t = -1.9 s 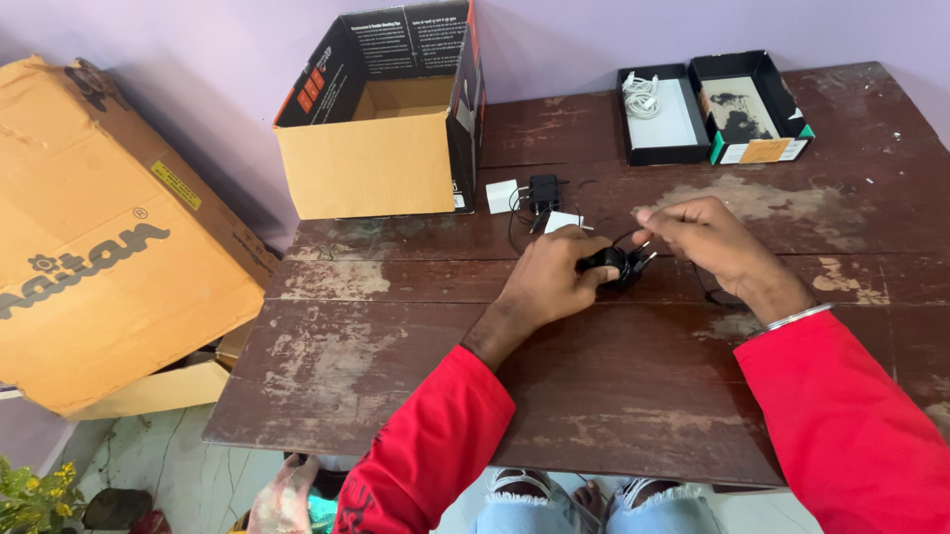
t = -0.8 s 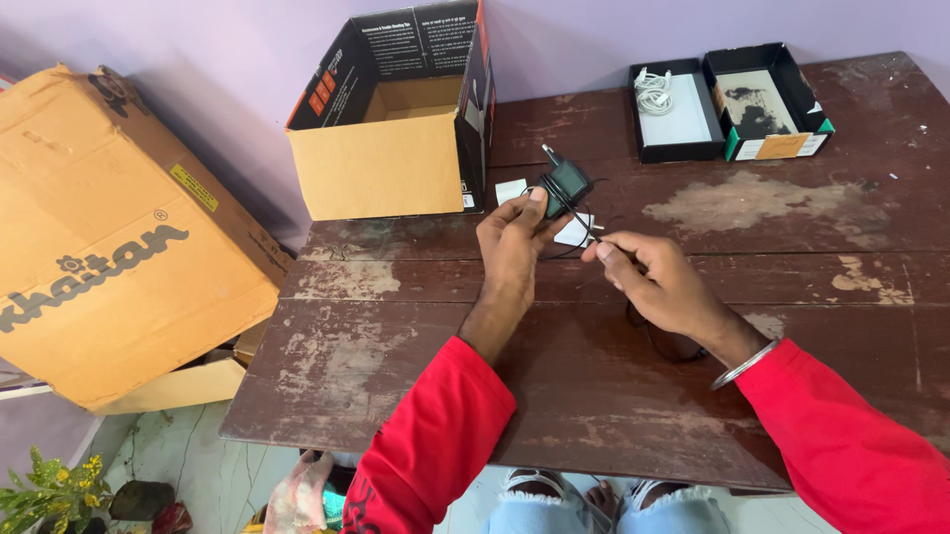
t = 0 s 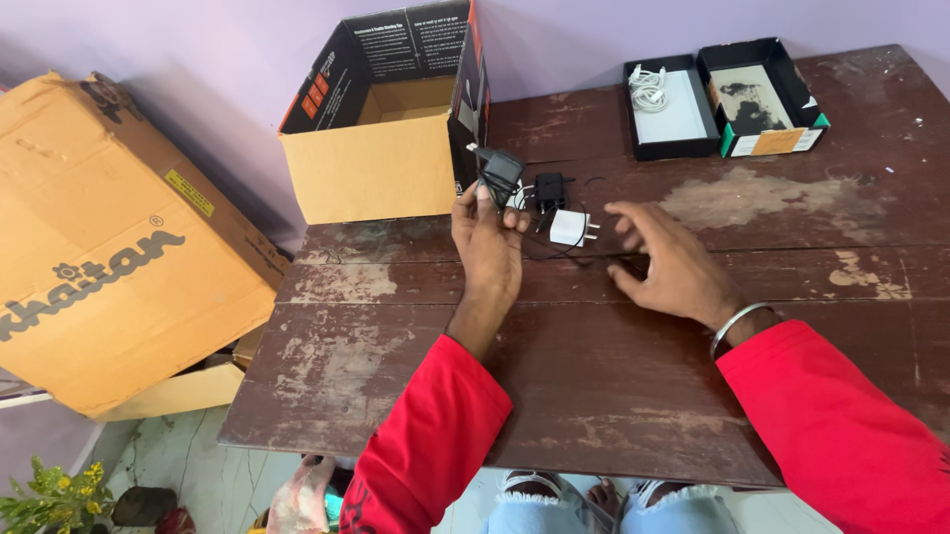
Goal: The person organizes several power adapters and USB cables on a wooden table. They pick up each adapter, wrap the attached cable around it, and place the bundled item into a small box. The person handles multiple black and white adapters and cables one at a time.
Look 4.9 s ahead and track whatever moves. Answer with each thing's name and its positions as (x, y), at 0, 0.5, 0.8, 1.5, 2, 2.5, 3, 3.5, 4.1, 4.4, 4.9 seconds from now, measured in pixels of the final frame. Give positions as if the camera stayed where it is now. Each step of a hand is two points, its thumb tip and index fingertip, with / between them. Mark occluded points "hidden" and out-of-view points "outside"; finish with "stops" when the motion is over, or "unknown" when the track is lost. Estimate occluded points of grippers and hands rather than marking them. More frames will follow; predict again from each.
black power adapter with attached cable: (500, 174) (506, 181) (515, 187) (521, 196) (524, 197) (517, 196) (522, 196) stops
left hand: (481, 191)/(483, 183) (488, 197)/(487, 191) (501, 197)/(497, 192) (507, 204)/(500, 203) (509, 206)/(502, 203) (505, 205)/(498, 204) (509, 205)/(501, 203) stops
right hand: (612, 270)/(609, 205) (604, 281)/(609, 250) (622, 265)/(620, 244) (619, 285)/(591, 234) (644, 217)/(611, 209) (673, 196)/(632, 196) (661, 201)/(634, 199) (656, 207)/(647, 195) (645, 232)/(631, 218) (642, 245)/(626, 226) (663, 240)/(642, 233)

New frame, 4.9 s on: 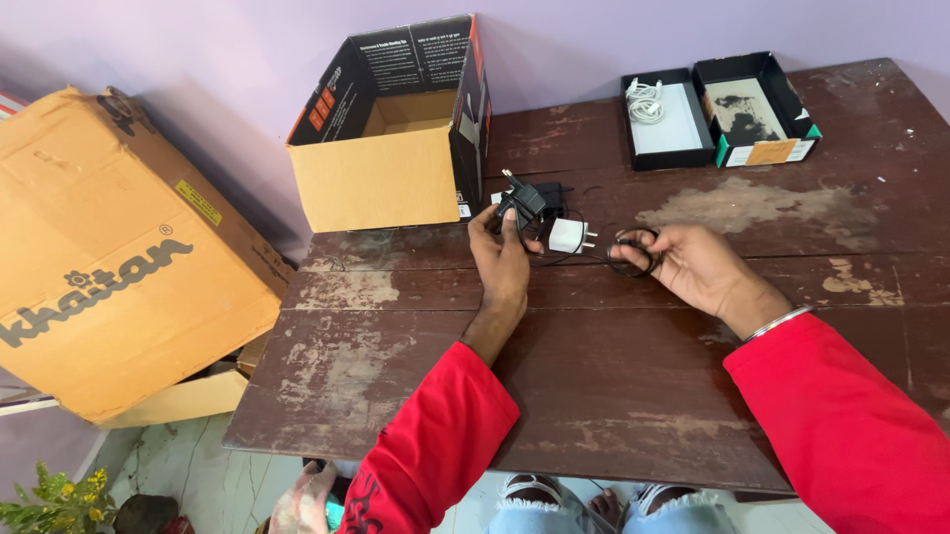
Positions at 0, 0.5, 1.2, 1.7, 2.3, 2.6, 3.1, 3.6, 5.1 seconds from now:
black power adapter with attached cable: (524, 203) (504, 201) (536, 199) (560, 201) (584, 203) (638, 268) (634, 279) (593, 221) (627, 271)
left hand: (510, 213)/(501, 208) (493, 210)/(483, 207) (521, 211)/(510, 204) (544, 212)/(529, 196) (553, 213)/(567, 200) (619, 266)/(628, 246) (624, 299)/(636, 263) (585, 237)/(568, 207) (614, 267)/(616, 245)
right hand: (657, 247)/(636, 240) (648, 233)/(643, 215) (567, 337)/(568, 240) (580, 267)/(571, 263) (615, 247)/(604, 250) (657, 253)/(642, 250) (647, 234)/(644, 245) (624, 233)/(615, 230) (653, 221)/(654, 232)

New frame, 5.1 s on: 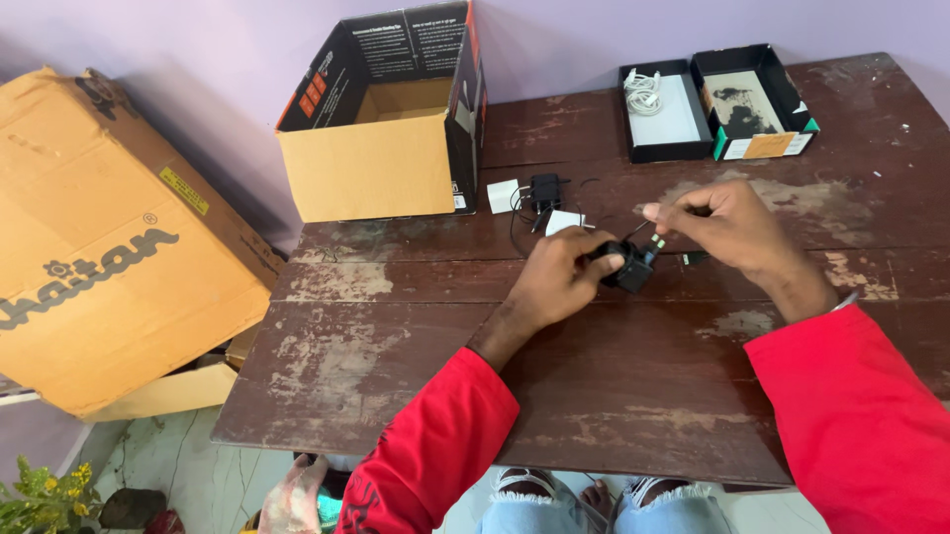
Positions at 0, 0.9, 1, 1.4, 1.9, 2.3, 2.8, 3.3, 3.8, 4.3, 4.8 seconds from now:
black power adapter with attached cable: (628, 266) (578, 204) (581, 207) (579, 242) (558, 267) (569, 265) (571, 262) (568, 262) (573, 264) (567, 261) (563, 266)
left hand: (615, 261)/(617, 239) (545, 204)/(566, 212) (546, 207)/(572, 214) (551, 218)/(585, 214) (557, 220)/(580, 244) (557, 210)/(582, 216) (552, 211)/(591, 233) (560, 228)/(589, 236) (562, 235)/(592, 237) (551, 233)/(583, 233) (552, 238)/(585, 238)
right hand: (655, 215)/(654, 226) (594, 261)/(578, 266) (598, 255)/(582, 256) (609, 250)/(605, 243) (609, 240)/(614, 209) (604, 243)/(605, 224) (598, 250)/(599, 227) (585, 275)/(582, 248) (588, 272)/(585, 252) (600, 251)/(589, 226) (584, 276)/(576, 253)

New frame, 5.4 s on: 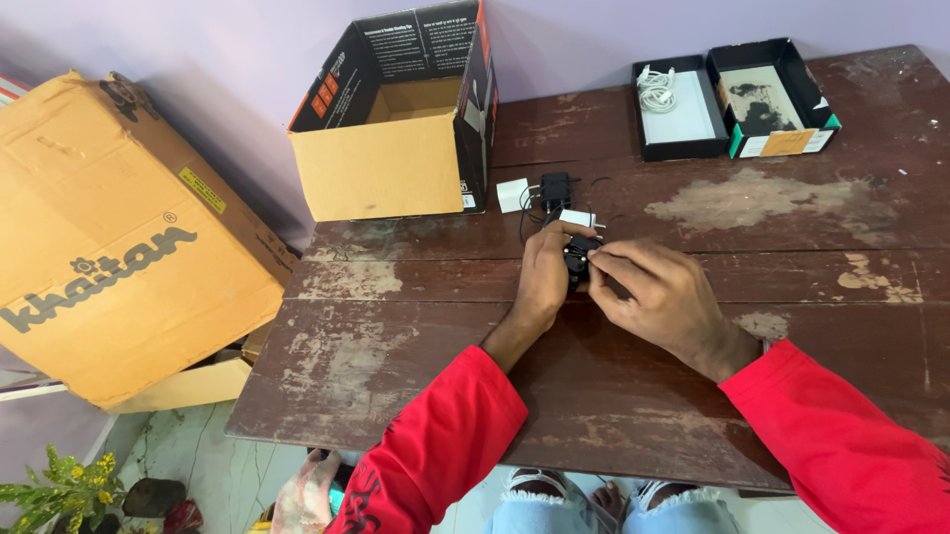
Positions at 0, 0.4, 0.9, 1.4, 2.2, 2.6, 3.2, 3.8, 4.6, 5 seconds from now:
black power adapter with attached cable: (579, 260) (582, 263) (587, 264) (591, 274) (592, 278) (586, 269) (576, 271) (573, 267) (574, 254) (578, 247)
left hand: (558, 235)/(591, 236) (561, 236)/(588, 237) (567, 237)/(592, 241) (575, 243)/(596, 250) (579, 242)/(600, 251) (572, 240)/(598, 248) (570, 236)/(604, 244) (565, 236)/(599, 245) (588, 226)/(595, 212) (594, 237)/(591, 216)
right hand: (595, 275)/(597, 258) (602, 268)/(597, 249) (604, 266)/(601, 238) (599, 285)/(596, 256) (602, 290)/(602, 262) (602, 260)/(594, 232) (606, 273)/(596, 253) (604, 264)/(594, 252) (601, 267)/(596, 242) (611, 251)/(609, 239)

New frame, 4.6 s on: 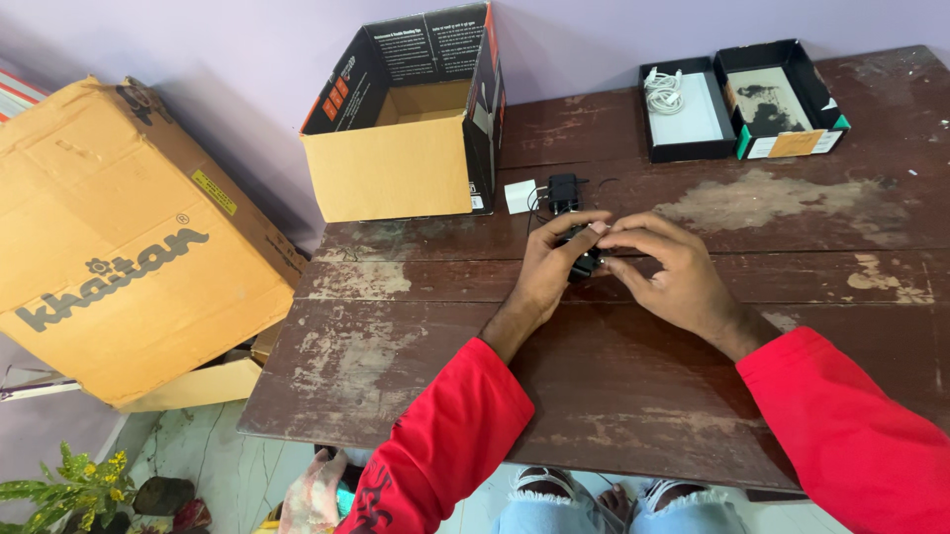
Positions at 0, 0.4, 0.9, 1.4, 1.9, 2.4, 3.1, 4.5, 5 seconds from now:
black power adapter with attached cable: (582, 255) (585, 248) (579, 247) (573, 252) (589, 250) (620, 221) (610, 228) (609, 248) (613, 236)
left hand: (596, 227)/(603, 213) (601, 238)/(599, 217) (606, 252)/(595, 215) (590, 224)/(591, 224) (577, 216)/(586, 200) (613, 241)/(603, 199) (599, 231)/(598, 214) (595, 219)/(588, 206) (596, 232)/(595, 216)
right hand: (608, 268)/(604, 243) (619, 252)/(617, 240) (621, 244)/(621, 233) (616, 266)/(610, 248) (607, 271)/(606, 235) (630, 239)/(634, 200) (631, 239)/(626, 219) (607, 275)/(608, 219) (616, 259)/(623, 207)

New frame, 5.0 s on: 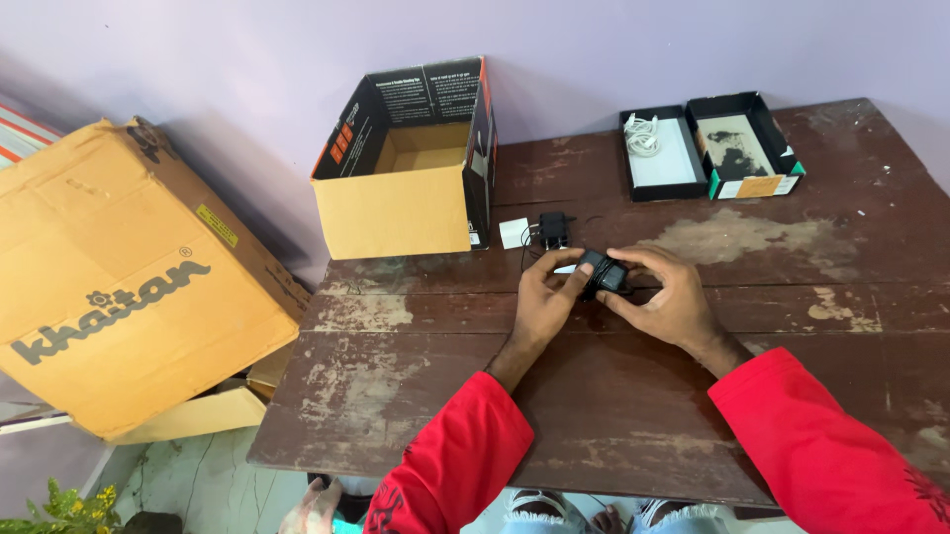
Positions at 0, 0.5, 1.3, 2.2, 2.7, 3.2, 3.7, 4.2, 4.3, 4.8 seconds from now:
black power adapter with attached cable: (601, 273) (603, 276) (609, 281) (618, 263) (625, 256) (622, 261) stops
right hand: (605, 295)/(610, 249) (604, 308)/(599, 252) (603, 308)/(604, 260) (613, 286)/(619, 243) (619, 278)/(628, 235) (616, 286)/(624, 242) stops

